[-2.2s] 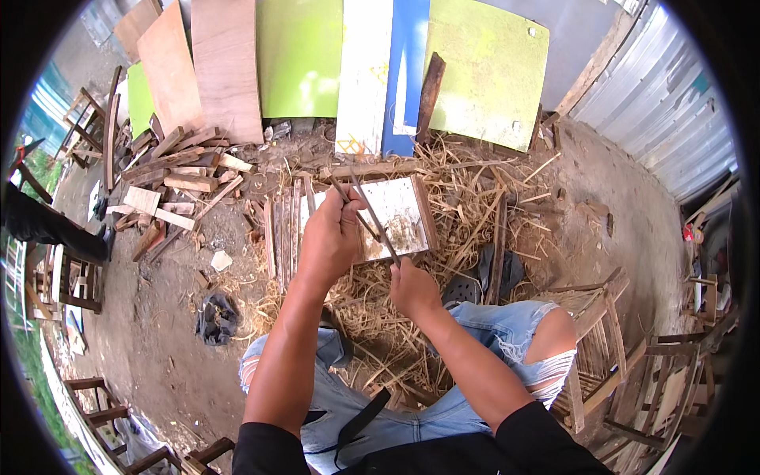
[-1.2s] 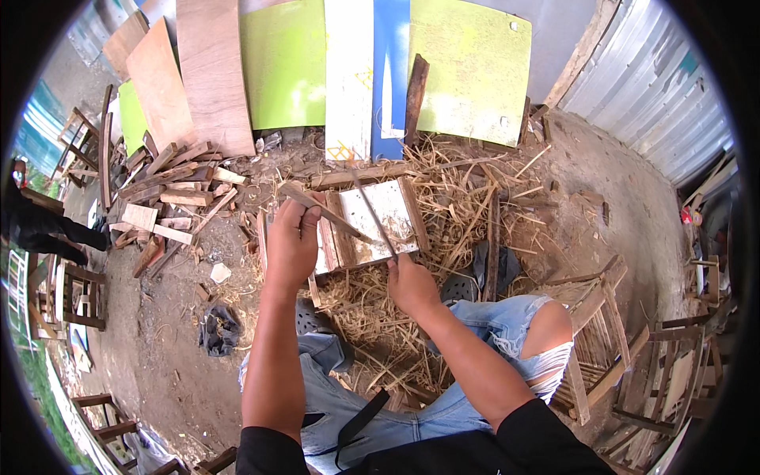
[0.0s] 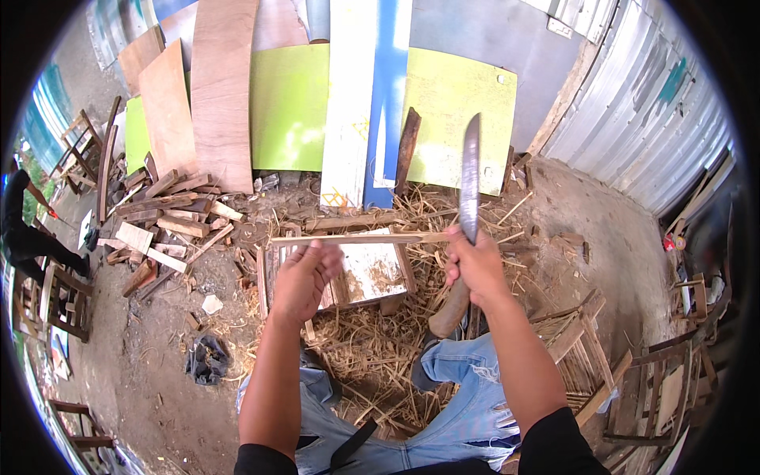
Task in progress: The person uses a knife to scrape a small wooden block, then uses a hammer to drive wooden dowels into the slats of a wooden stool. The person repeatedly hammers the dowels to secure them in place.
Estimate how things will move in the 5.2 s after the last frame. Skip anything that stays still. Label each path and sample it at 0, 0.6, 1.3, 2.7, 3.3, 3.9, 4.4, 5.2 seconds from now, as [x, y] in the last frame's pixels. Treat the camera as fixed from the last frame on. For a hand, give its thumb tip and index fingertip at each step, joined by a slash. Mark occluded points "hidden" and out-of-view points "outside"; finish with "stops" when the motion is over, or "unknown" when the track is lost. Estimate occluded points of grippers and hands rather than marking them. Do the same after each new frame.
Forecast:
large knife with wooden handle: [468, 220] [475, 192] [384, 234] [369, 247] [369, 258] [381, 262] [362, 247] [360, 249]
shaved bamboo slat: [362, 239] [408, 230] [367, 239] [366, 251] [359, 255] stops
left hand: [314, 240]/[326, 238] [384, 256]/[382, 245] [379, 256]/[371, 250] [349, 244]/[344, 235] [340, 246]/[335, 236] [338, 243]/[336, 221] [344, 248]/[341, 228] [344, 250]/[344, 227]
right hand: [452, 226]/[450, 238] [454, 217]/[446, 208] [394, 269]/[393, 249] [377, 285]/[380, 263] [387, 305]/[390, 285] [391, 294]/[397, 282] [370, 289]/[374, 269] [375, 291]/[376, 271]

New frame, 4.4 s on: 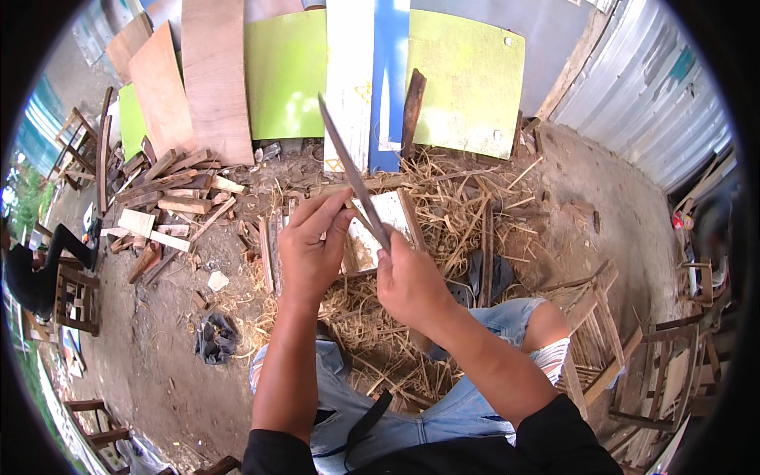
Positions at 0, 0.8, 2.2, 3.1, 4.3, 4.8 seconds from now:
large knife with wooden handle: [369, 211] [367, 213] [394, 259] [374, 262] [378, 263] [384, 261]
shaved bamboo slat: [365, 221] [361, 217] [364, 225] [363, 231] [363, 229] [340, 227]
left hand: [350, 213]/[346, 191] [351, 215]/[349, 190] [324, 209]/[319, 187] [321, 217]/[311, 209] [319, 217]/[316, 195] [293, 206]/[288, 188]
right hand: [379, 256]/[383, 235] [385, 258]/[386, 237] [405, 301]/[407, 287] [380, 292]/[382, 267] [382, 288]/[382, 264] [399, 307]/[401, 293]

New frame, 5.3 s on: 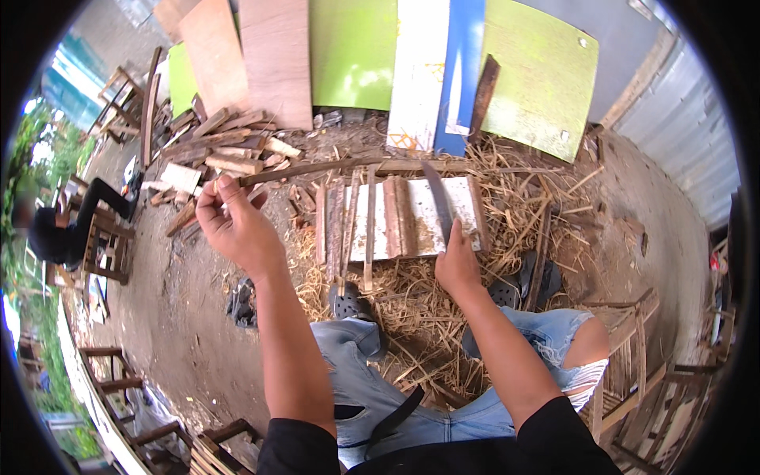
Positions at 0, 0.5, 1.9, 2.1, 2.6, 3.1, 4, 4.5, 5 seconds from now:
large knife with wooden handle: [445, 220] [443, 237] stops
shaved bamboo slat: [303, 170] [281, 171] [283, 177] [284, 177] [287, 177] [286, 173] [402, 183] [616, 341] [636, 362]
brown bamboo slat: [349, 232] [349, 232] [357, 237] [361, 232] [367, 229] [372, 222] [383, 238] stops
left hand: [221, 178]/[223, 181] [196, 194]/[199, 194] [185, 201]/[194, 202] [187, 200]/[194, 201] [192, 198]/[199, 197] [192, 195]/[198, 194] [283, 153]/[288, 159] [581, 286]/[573, 277] [567, 272]/[563, 248]
right hand: [445, 253]/[460, 219] [402, 269]/[406, 252] [359, 303]/[356, 310] [372, 298]/[369, 304] [388, 291]/[383, 294] [386, 279]/[398, 270] [509, 230]/[524, 193] [622, 371]/[634, 355] [628, 386]/[630, 380]

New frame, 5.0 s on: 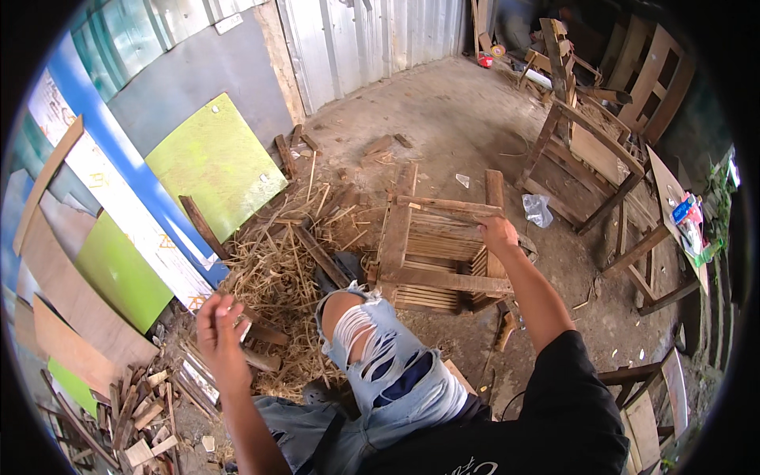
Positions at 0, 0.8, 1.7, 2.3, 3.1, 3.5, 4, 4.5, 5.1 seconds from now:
pale bamboo slat: [204, 380] [204, 380] [204, 380] [204, 380] [286, 250] [461, 241] [455, 229] [448, 232] [447, 235]
brown bamboo slat: [196, 378] [196, 378] [196, 378] [196, 378] [321, 245] [468, 251] [457, 234] [450, 237] [446, 244]
left hand: [218, 308]/[217, 296] [163, 363]/[160, 347] [185, 385]/[184, 375] [248, 378]/[220, 384] [300, 355]/[285, 316] [428, 267]/[438, 259] [406, 221]/[404, 221] [398, 223]/[383, 223] [399, 238]/[390, 233]
right hand: [479, 226]/[478, 221] [468, 227]/[462, 219] [492, 208]/[490, 204] [591, 211]/[587, 204] [504, 250]/[498, 223] [523, 211]/[514, 207] [506, 228]/[501, 230] [502, 231]/[504, 228] [492, 250]/[494, 251]

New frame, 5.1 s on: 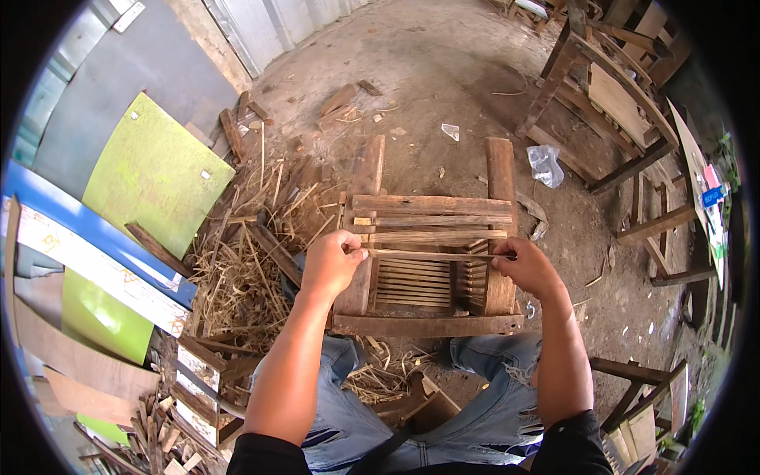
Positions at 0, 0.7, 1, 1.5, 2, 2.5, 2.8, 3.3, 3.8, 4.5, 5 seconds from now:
long dark wooden beam: [280, 258] [280, 258] [280, 258] [280, 258] [280, 258] [280, 258] [280, 258] [280, 258] [280, 258] [280, 258] [300, 274]
left hand: [364, 253]/[352, 245] [347, 237]/[335, 240] [351, 230]/[340, 222] [354, 233]/[346, 217] [354, 235]/[344, 217] [357, 238]/[346, 218] [355, 239]/[345, 217] [355, 238]/[345, 215] [341, 228]/[329, 206] [297, 255]/[292, 250] [324, 297]/[318, 307]
right hand: [495, 257]/[498, 257] [517, 239]/[518, 228] [512, 234]/[513, 226] [509, 237]/[512, 226] [506, 239]/[511, 229] [508, 239]/[512, 229] [507, 239]/[511, 231] [508, 242]/[508, 232] [514, 237]/[516, 224] [540, 229]/[541, 224] [538, 226]/[540, 221]

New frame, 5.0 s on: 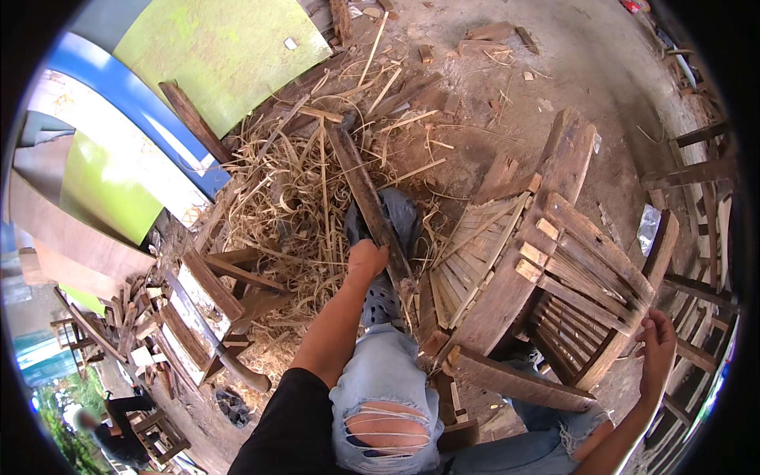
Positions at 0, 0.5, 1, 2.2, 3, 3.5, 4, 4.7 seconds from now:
long dark wooden beam: [369, 208] [318, 210] [329, 194] stops
left hand: [388, 248]/[374, 254] [318, 240]/[310, 242] [369, 230]/[368, 227] [378, 231]/[387, 225] [371, 228]/[367, 225] stops

